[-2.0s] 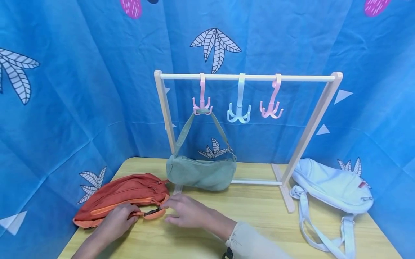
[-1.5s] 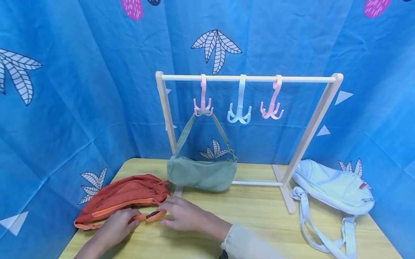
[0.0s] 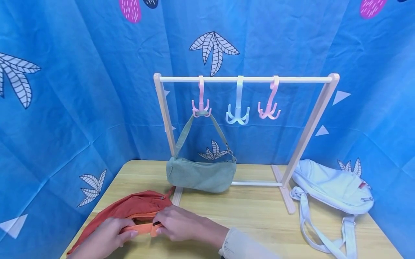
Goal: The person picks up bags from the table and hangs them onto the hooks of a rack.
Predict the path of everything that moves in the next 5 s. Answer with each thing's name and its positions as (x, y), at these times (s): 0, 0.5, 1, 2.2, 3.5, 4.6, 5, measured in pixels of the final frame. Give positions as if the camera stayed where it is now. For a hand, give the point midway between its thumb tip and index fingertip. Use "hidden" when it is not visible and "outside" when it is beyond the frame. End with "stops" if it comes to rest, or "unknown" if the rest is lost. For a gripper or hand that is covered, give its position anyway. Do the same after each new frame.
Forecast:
red waist bag with orange strap: (126, 212) (135, 208) (147, 207) (166, 215) (207, 201) (230, 173) (233, 166)
left hand: (136, 235) (129, 228) (130, 220) (163, 200) (197, 181) (212, 144) (214, 135)
right hand: (151, 230) (153, 225) (157, 215) (182, 200) (216, 177) (245, 148) (249, 139)

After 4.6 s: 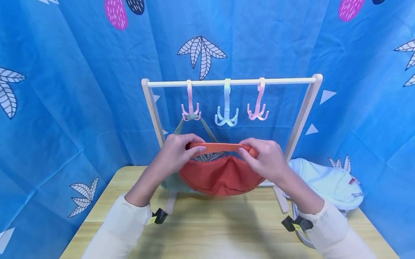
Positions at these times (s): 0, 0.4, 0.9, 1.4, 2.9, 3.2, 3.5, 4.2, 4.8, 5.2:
red waist bag with orange strap: (222, 175) (225, 168) (227, 165) (228, 160) (226, 159) (225, 165) (224, 167) (222, 173) stops
left hand: (203, 147) (204, 138) (208, 125) (210, 116) (210, 111) (210, 115) (211, 118) (209, 122) (202, 127) (198, 133)
right hand: (236, 150) (239, 141) (244, 130) (247, 119) (242, 118) (242, 121) (242, 123) (240, 127) (238, 131) (242, 133)

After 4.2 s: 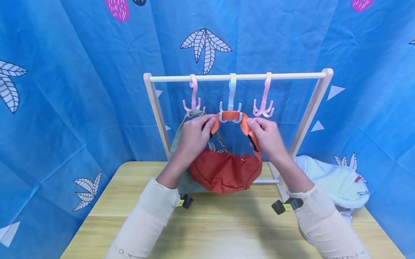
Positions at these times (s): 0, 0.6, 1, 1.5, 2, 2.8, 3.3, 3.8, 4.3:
left hand: (213, 118) (205, 124) (202, 130) (198, 138) (197, 142) (193, 150) (190, 155) (195, 162) (207, 167)
right hand: (245, 124) (242, 128) (247, 130) (251, 136) (253, 141) (258, 151) (257, 151) (262, 159) (270, 168)

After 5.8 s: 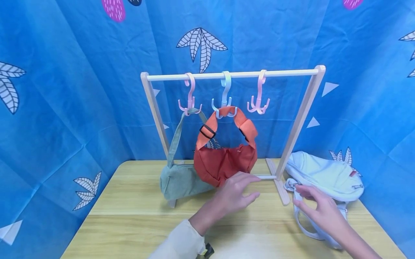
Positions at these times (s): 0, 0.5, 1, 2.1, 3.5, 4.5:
white shoulder bag: (325, 176) (325, 176) (325, 176) (325, 176) (326, 181) (331, 185)
left hand: (259, 188) (272, 196) (286, 203) (306, 225) (306, 233) (314, 214)
right hand: (293, 195) (303, 209) (309, 225) (314, 232) (321, 240) (330, 209)

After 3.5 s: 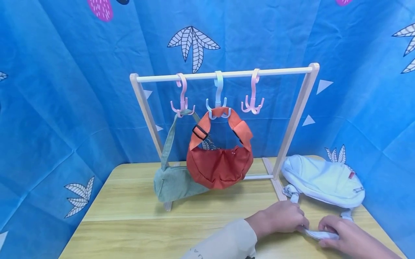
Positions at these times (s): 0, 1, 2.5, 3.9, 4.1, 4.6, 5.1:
white shoulder bag: (323, 181) (327, 184) (332, 204) (316, 206) (310, 204) (286, 207) (274, 198)
left hand: (304, 232) (312, 214) (308, 191) (299, 173) (298, 170) (288, 161) (277, 150)
right hand: (318, 240) (327, 208) (334, 187) (327, 168) (325, 164) (315, 154) (302, 143)

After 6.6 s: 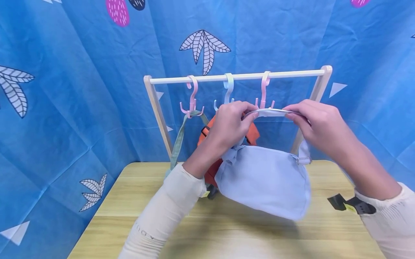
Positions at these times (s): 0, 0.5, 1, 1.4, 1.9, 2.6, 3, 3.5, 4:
white shoulder bag: (264, 181) (262, 173) (260, 169) (259, 167) (259, 168) (258, 170) (258, 173) stops
left hand: (255, 111) (252, 103) (248, 98) (247, 97) (248, 98) (248, 105) (248, 111) (249, 114) (246, 115)
right hand: (283, 115) (279, 107) (275, 104) (274, 104) (275, 107) (275, 109) (276, 114) stops

